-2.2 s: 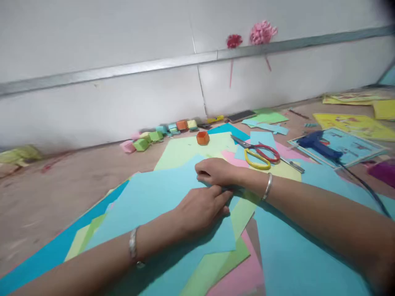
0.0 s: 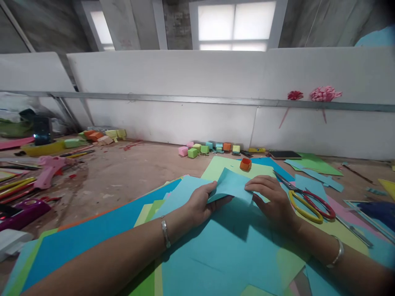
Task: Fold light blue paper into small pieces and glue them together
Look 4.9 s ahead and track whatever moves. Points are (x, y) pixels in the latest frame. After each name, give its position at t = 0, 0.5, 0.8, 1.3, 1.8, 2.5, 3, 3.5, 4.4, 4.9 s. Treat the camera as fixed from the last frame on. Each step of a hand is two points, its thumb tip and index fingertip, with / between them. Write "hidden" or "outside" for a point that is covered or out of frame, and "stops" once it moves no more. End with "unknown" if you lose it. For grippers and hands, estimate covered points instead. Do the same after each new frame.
small light blue paper square: (232, 187) (241, 183) (239, 192) (240, 194) (240, 192) (239, 195) (237, 203) (233, 211) (240, 210) (238, 210)
left hand: (220, 181)/(222, 182) (231, 186)/(230, 186) (233, 188)/(224, 195) (217, 194)/(227, 193) (229, 192)/(231, 193) (224, 189)/(227, 191) (224, 193)/(228, 197) (219, 200)/(224, 202) (239, 202)/(234, 208) (233, 223)/(230, 209)
right hand: (252, 191)/(246, 192) (252, 186)/(249, 183) (247, 194)/(245, 185) (254, 186)/(249, 186) (251, 189)/(243, 189) (251, 186)/(252, 192) (251, 187)/(251, 196) (247, 199)/(249, 207) (247, 201)/(248, 200) (247, 200)/(247, 200)

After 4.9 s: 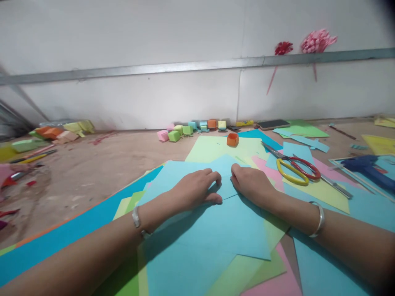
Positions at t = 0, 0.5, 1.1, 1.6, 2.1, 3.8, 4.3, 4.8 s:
small light blue paper square: (226, 187) (222, 187) (226, 187) (224, 188) (225, 156) (216, 170) (219, 170) (221, 182)
left hand: (221, 201)/(217, 187) (210, 202)/(215, 186) (208, 202)/(214, 187) (214, 201)/(215, 179) (199, 156)/(198, 163) (217, 182)/(220, 178) (205, 172)/(206, 169) (207, 176)/(212, 178)
right hand: (235, 176)/(235, 176) (222, 191)/(234, 181) (250, 167)/(252, 171) (235, 175)/(234, 178) (240, 157)/(243, 160) (229, 170)/(234, 175) (228, 170)/(233, 165) (232, 164)/(235, 167)

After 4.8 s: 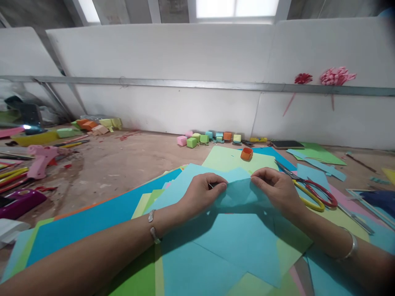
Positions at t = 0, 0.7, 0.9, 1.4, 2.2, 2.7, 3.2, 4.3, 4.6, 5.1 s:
small light blue paper square: (238, 193) (234, 199) (234, 199) (236, 198) (238, 200) (237, 200) (239, 201) (238, 184) (236, 182) (239, 195)
left hand: (224, 185)/(228, 188) (218, 189)/(225, 190) (217, 189)/(224, 190) (224, 191)/(226, 196) (229, 212)/(227, 197) (225, 216)/(238, 200) (219, 214)/(237, 193) (215, 192)/(229, 175) (224, 160)/(225, 167) (226, 204)/(236, 184)
right hand: (251, 177)/(252, 181) (247, 187)/(247, 193) (247, 190)/(247, 195) (246, 190)/(247, 194) (246, 191)/(249, 195) (240, 212)/(241, 220) (274, 234)/(274, 249) (258, 176)/(257, 180) (253, 193)/(249, 196) (249, 219)/(244, 224)

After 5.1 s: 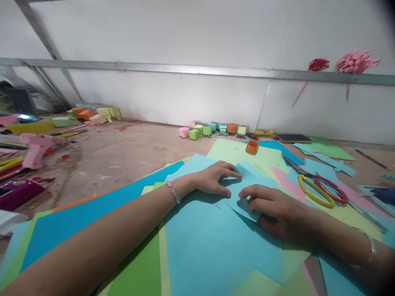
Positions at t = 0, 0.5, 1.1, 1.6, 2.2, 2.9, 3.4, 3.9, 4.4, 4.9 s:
small light blue paper square: (246, 189) (245, 188) (245, 188) (244, 187) (247, 187) (248, 188) (248, 187) (254, 187) (252, 183) (246, 181)
left hand: (232, 198)/(242, 178) (233, 208)/(242, 178) (232, 207)/(243, 178) (234, 207)/(243, 179) (239, 211)/(245, 178) (239, 210)/(243, 178) (234, 206)/(245, 173) (238, 190)/(240, 194) (230, 183)/(235, 188) (237, 189)/(237, 182)
right hand: (258, 215)/(252, 220) (247, 200)/(259, 207) (248, 198)/(259, 204) (246, 196)/(260, 203) (248, 196)/(259, 203) (259, 205)/(274, 203) (264, 208)/(280, 203) (263, 208)/(282, 205) (275, 179)/(253, 173) (254, 189)/(255, 194)

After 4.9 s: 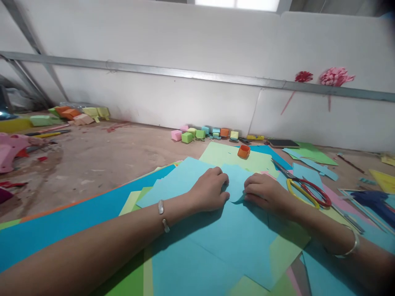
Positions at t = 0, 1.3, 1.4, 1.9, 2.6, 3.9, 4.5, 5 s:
left hand: (227, 194)/(228, 186) (235, 197)/(233, 193) (237, 193)/(233, 193) (236, 196)/(233, 193) (235, 196)/(244, 194) (230, 198)/(241, 193) (223, 187)/(227, 192) (224, 185)/(227, 183)
right hand: (244, 194)/(245, 198) (243, 191)/(250, 195) (243, 191)/(251, 195) (243, 191)/(252, 193) (253, 201)/(254, 198) (256, 202)/(255, 198) (262, 187)/(243, 175) (256, 195)/(244, 192)

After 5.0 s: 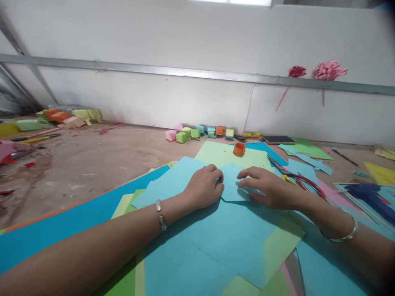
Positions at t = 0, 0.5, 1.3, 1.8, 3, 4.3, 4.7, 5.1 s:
left hand: (219, 183)/(222, 182) (220, 196)/(223, 183) (220, 198)/(221, 194) (221, 196)/(221, 194) (228, 198)/(224, 191) (227, 197)/(230, 189) (226, 193)/(230, 189) (223, 197)/(230, 189)
right hand: (251, 192)/(239, 190) (236, 185)/(240, 190) (233, 185)/(238, 188) (231, 186)/(238, 188) (233, 187)/(241, 186) (251, 185)/(244, 187) (236, 203)/(236, 206) (250, 204)/(248, 210)

